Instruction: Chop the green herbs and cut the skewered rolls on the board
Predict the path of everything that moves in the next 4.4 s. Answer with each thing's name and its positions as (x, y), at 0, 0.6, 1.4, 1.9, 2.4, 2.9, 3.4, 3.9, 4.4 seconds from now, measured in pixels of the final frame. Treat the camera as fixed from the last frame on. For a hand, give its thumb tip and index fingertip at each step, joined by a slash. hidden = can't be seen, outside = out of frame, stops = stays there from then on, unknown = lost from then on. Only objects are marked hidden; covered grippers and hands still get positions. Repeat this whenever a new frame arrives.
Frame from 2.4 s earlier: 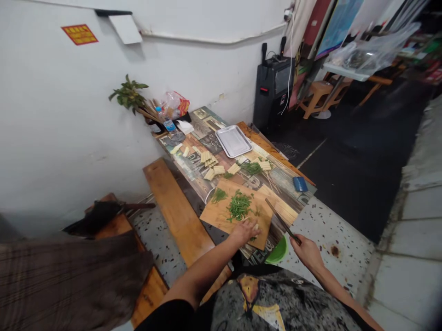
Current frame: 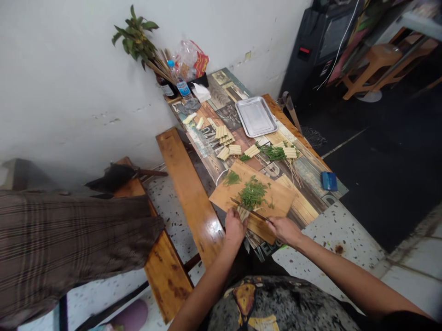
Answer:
dark cleaver: (250, 211) (249, 202) (301, 210) (314, 216) (325, 229) (302, 202) (261, 217) (255, 213) (253, 192)
skewered tofu-skin rolls: (242, 214) (243, 216) (237, 145) stops
skewered tofu-skin rolls: (290, 153) (290, 153) (290, 153) (290, 153) (293, 152) (243, 212) stops
left hand: (245, 218)/(241, 210) (246, 220)/(241, 211) (240, 150)/(234, 144) (286, 152)/(284, 145) (291, 157)/(290, 149) (242, 217)/(238, 205) (243, 223)/(235, 213) (244, 223)/(237, 212) (239, 219)/(240, 206)
right hand: (267, 221)/(269, 227) (263, 214)/(266, 219) (310, 228)/(306, 233) (322, 236)/(315, 239) (331, 251)/(323, 253) (316, 225)/(308, 228) (271, 226)/(275, 232) (270, 224)/(275, 230) (268, 204)/(272, 210)

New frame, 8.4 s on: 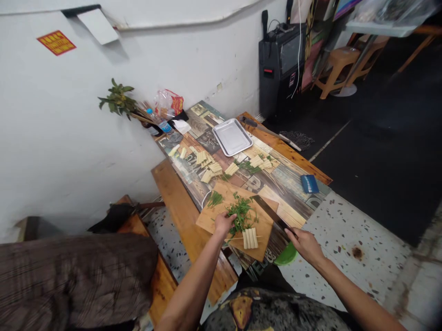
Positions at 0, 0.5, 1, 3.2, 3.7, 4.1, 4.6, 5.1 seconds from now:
dark cleaver: (271, 213) (272, 214) (276, 215) hidden hidden (299, 330) (298, 241) (297, 242)
handful of green herbs: (235, 219) (238, 216) (236, 219) hidden outside hidden hidden hidden
right hand: (286, 230)/(287, 236) (287, 232)/(289, 240) (289, 232)/(290, 240) outside unknown

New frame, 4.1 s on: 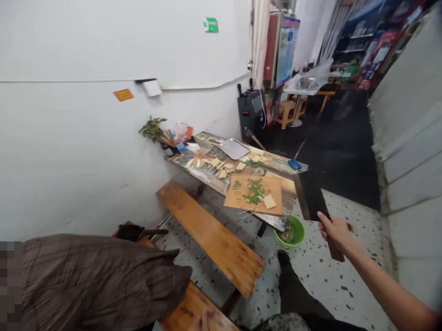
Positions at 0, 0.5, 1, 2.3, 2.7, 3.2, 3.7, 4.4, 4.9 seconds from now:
dark cleaver: (314, 199) (299, 182) (299, 184) (288, 182) (293, 181) (264, 199) (258, 185) (266, 184) (260, 187)
skewered tofu-skin rolls: (269, 201) (269, 201) (269, 201) (225, 162) stops
skewered tofu-skin rolls: (241, 166) (241, 166) (241, 166) (241, 166) (242, 164) (245, 158) (255, 174) (257, 197) (257, 199)
right hand: (315, 212)/(322, 226) (311, 191)/(318, 202) (310, 192)/(318, 202) (296, 185)/(300, 195) (302, 186)/(305, 197) (279, 197)/(283, 203) (270, 182)/(272, 187) (275, 183)/(280, 190) (273, 186)/(279, 191)

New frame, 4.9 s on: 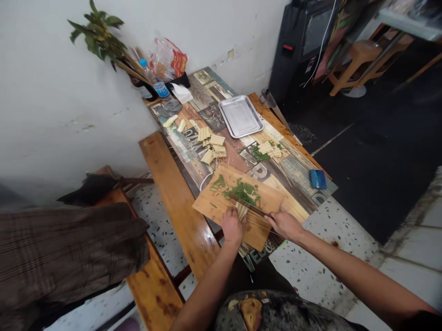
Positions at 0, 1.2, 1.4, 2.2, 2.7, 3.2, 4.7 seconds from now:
dark cleaver: (247, 205) (255, 209) (253, 210) (254, 216) (254, 216) (257, 198) (296, 222)
skewered tofu-skin rolls: (240, 211) (247, 221) (246, 223) (246, 223) (247, 224) (245, 223) (231, 145)
left hand: (244, 215)/(236, 208) (247, 232)/(255, 223) (246, 234)/(246, 224) (248, 233)/(247, 223) (247, 233)/(248, 224) (231, 229)/(237, 217) (247, 191)/(247, 189)
right hand: (265, 216)/(271, 224) (270, 218)/(275, 223) (271, 220)/(278, 225) (273, 222)/(280, 226) (269, 221)/(277, 225) (274, 214)/(276, 222) (309, 246)/(303, 255)

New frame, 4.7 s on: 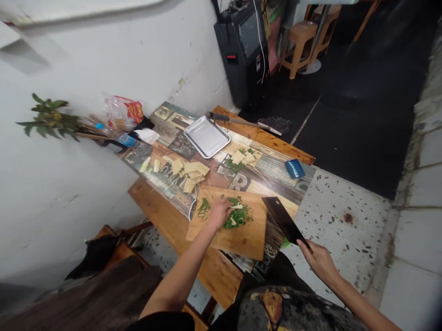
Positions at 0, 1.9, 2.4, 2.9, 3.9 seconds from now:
dark cleaver: (283, 221) (280, 228) (282, 228) (275, 225) (274, 226)
right hand: (298, 242)/(300, 251) (296, 252)/(297, 259) (299, 252)/(299, 259) (292, 249)/(293, 256) (291, 247)/(293, 256)

